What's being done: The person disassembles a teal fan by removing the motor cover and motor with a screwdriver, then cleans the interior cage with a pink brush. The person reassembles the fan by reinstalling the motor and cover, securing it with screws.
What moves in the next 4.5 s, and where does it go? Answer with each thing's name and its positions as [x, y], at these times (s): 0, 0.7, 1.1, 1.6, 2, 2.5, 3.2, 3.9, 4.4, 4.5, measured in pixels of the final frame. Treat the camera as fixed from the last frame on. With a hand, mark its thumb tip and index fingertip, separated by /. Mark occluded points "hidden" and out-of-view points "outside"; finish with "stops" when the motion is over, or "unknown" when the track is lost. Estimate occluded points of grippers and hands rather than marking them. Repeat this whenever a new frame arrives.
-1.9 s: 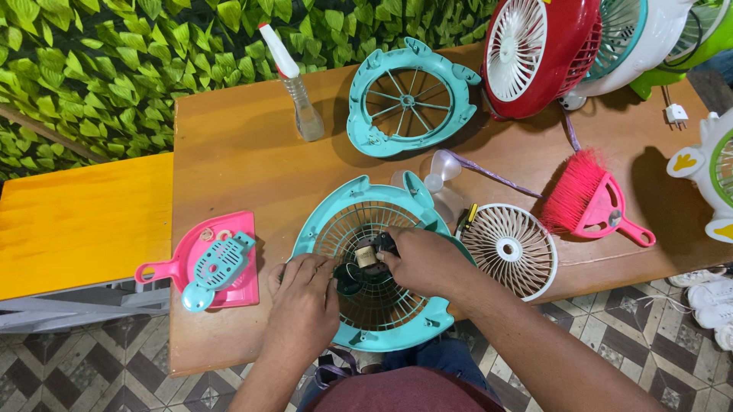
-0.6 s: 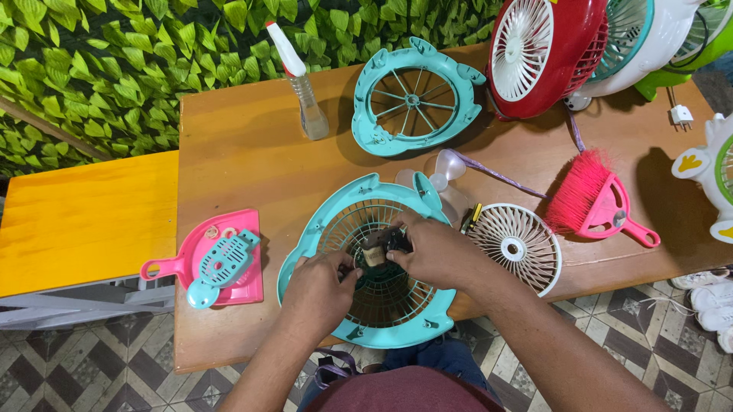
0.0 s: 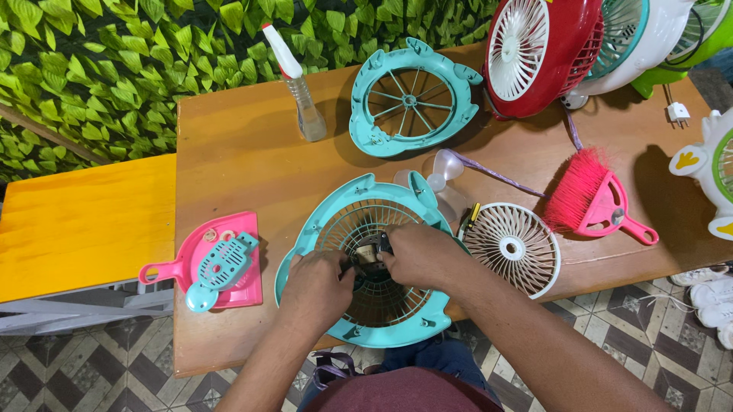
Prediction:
black fan motor: [371, 253] [369, 259] [375, 257] [375, 258] [377, 258] [381, 259] [388, 254] [391, 253] [382, 260] [382, 260]
left hand: [351, 274]/[344, 266] [355, 285]/[354, 251] [358, 287]/[357, 239] [356, 287]/[356, 241] [357, 287]/[357, 241] [354, 288]/[357, 247] [380, 278]/[369, 236] [382, 276]/[374, 238] [329, 304]/[322, 279] [288, 312]/[282, 290]
right hand: [386, 259]/[399, 250] [385, 267]/[399, 260] [387, 263]/[388, 240] [396, 276]/[388, 246] [394, 281]/[383, 237] [399, 280]/[387, 242] [432, 237]/[431, 210] [433, 238]/[431, 216] [447, 249]/[448, 221] [462, 247]/[461, 220]

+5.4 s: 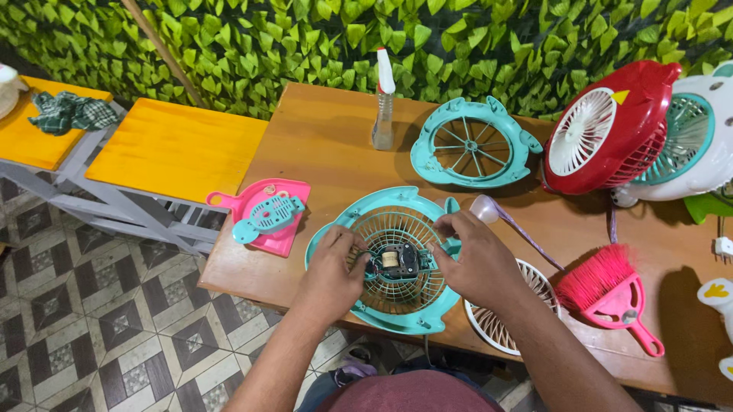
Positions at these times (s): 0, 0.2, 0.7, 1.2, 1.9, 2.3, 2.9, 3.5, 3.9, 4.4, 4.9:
teal fan housing with wire cage: [387, 260] [393, 260] [391, 254] [391, 254] [391, 255] [390, 254] [387, 253] [385, 252] [390, 251] [405, 248] [404, 252]
left hand: [365, 255]/[361, 248] [362, 258]/[360, 248] [355, 265]/[359, 252] [353, 275]/[361, 250] [354, 273]/[362, 251] [355, 273]/[362, 251] [354, 269]/[360, 251] [354, 264]/[359, 248] [381, 267]/[390, 231] [388, 266]/[398, 238] [391, 270]/[395, 243]
right hand: [430, 247]/[439, 224] [419, 270]/[417, 221] [415, 271]/[408, 241] [412, 273]/[406, 239] [416, 272]/[408, 237] [414, 272]/[407, 241] [410, 268]/[406, 243] [412, 273]/[407, 245] [414, 269]/[410, 243] [420, 266]/[416, 253] [421, 271]/[414, 252]

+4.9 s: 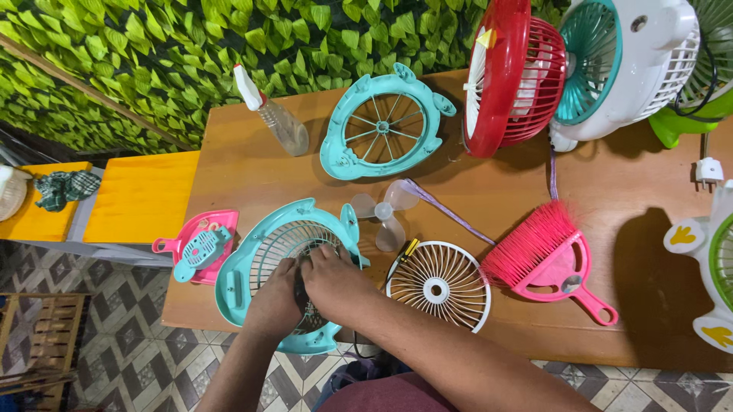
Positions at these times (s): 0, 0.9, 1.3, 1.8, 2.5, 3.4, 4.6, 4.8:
teal fan housing with wire cage: [292, 275] [268, 284] [252, 287] stops
black fan motor: [300, 282] [292, 276] [271, 265] [257, 261] [250, 256] [264, 266] [266, 257] [272, 257]
left hand: [299, 289]/[303, 260] [286, 298]/[282, 260] [270, 285]/[255, 254] [262, 273]/[242, 258] [234, 257]/[242, 256] [242, 270]/[252, 267] [243, 246]/[259, 232] [240, 263]/[260, 248]
right hand: [320, 287]/[314, 267] [311, 291]/[301, 265] [286, 267]/[297, 252] [263, 266]/[266, 244] [246, 250]/[248, 241] [286, 282]/[287, 268] [257, 259]/[276, 245] [269, 251]/[290, 245]

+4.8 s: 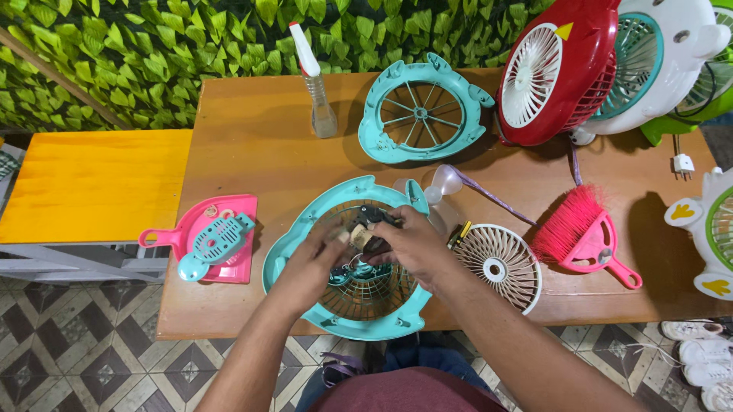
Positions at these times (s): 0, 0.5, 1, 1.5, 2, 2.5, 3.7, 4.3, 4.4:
black fan motor: [370, 230] [370, 236] [369, 243] [369, 251] [366, 241] [359, 238] [370, 248] [376, 256] [376, 255]
left hand: [345, 236]/[347, 223] [340, 255]/[351, 234] [344, 256]/[351, 238] [347, 258]/[350, 242] [328, 407]/[351, 381] [325, 397]/[343, 348] [352, 270]/[361, 249] [340, 261]/[347, 238] [337, 269]/[344, 244]
right hand: [373, 223]/[379, 219] [376, 233]/[374, 228] [374, 243]/[378, 245] [377, 253]/[383, 258] [373, 261]/[353, 229] [369, 248]/[340, 229] [393, 260]/[383, 233] [388, 237]/[377, 256] [388, 240]/[372, 256]

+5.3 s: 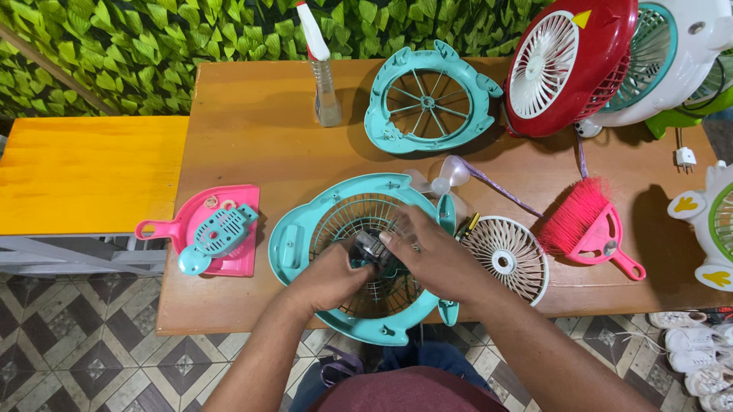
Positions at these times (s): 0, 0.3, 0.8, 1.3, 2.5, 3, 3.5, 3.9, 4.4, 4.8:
black fan motor: [370, 248] [370, 240] [386, 218] [374, 244] [376, 248] [368, 257] [370, 256] [379, 253] [385, 255] [388, 253]
left hand: [373, 269]/[368, 255] [373, 258]/[377, 257] [360, 269]/[367, 250] [343, 264]/[346, 252] [352, 260]/[352, 256] [347, 255]/[353, 251] [352, 258]/[350, 241] [357, 265]/[361, 231] [355, 272]/[365, 244] [362, 277]/[363, 252]
right hand: [387, 235]/[397, 213] [381, 254]/[363, 217] [380, 226]/[382, 201] [373, 268]/[375, 227] [376, 270]/[379, 226] [387, 280]/[373, 236] [384, 275]/[366, 233] [400, 267]/[396, 244] [406, 260]/[402, 247] [402, 257]/[405, 252]

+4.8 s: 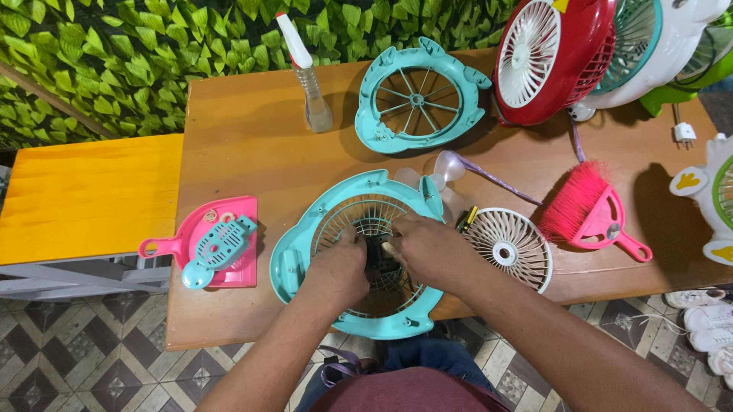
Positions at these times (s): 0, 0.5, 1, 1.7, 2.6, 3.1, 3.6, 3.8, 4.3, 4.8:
teal slotted motor cover: [219, 248] [219, 248] [219, 248] [219, 248] [219, 248] [225, 242] [234, 234] [295, 235] [366, 243] [367, 237]
left hand: [356, 278]/[355, 253] [369, 279]/[357, 252] [361, 281]/[360, 243] [369, 272]/[357, 238] [329, 277]/[324, 265] [238, 265]/[189, 228] [237, 264]/[201, 212] [293, 266]/[267, 208] [369, 270]/[352, 215] [372, 262]/[355, 206]
right hand: [392, 255]/[396, 250] [402, 240]/[397, 220] [413, 256]/[405, 238] [401, 247]/[405, 201] [394, 248]/[390, 237] [406, 233]/[405, 218] [508, 236]/[509, 225] [544, 239]/[546, 233] [583, 231]/[586, 228] [602, 211]/[608, 201]

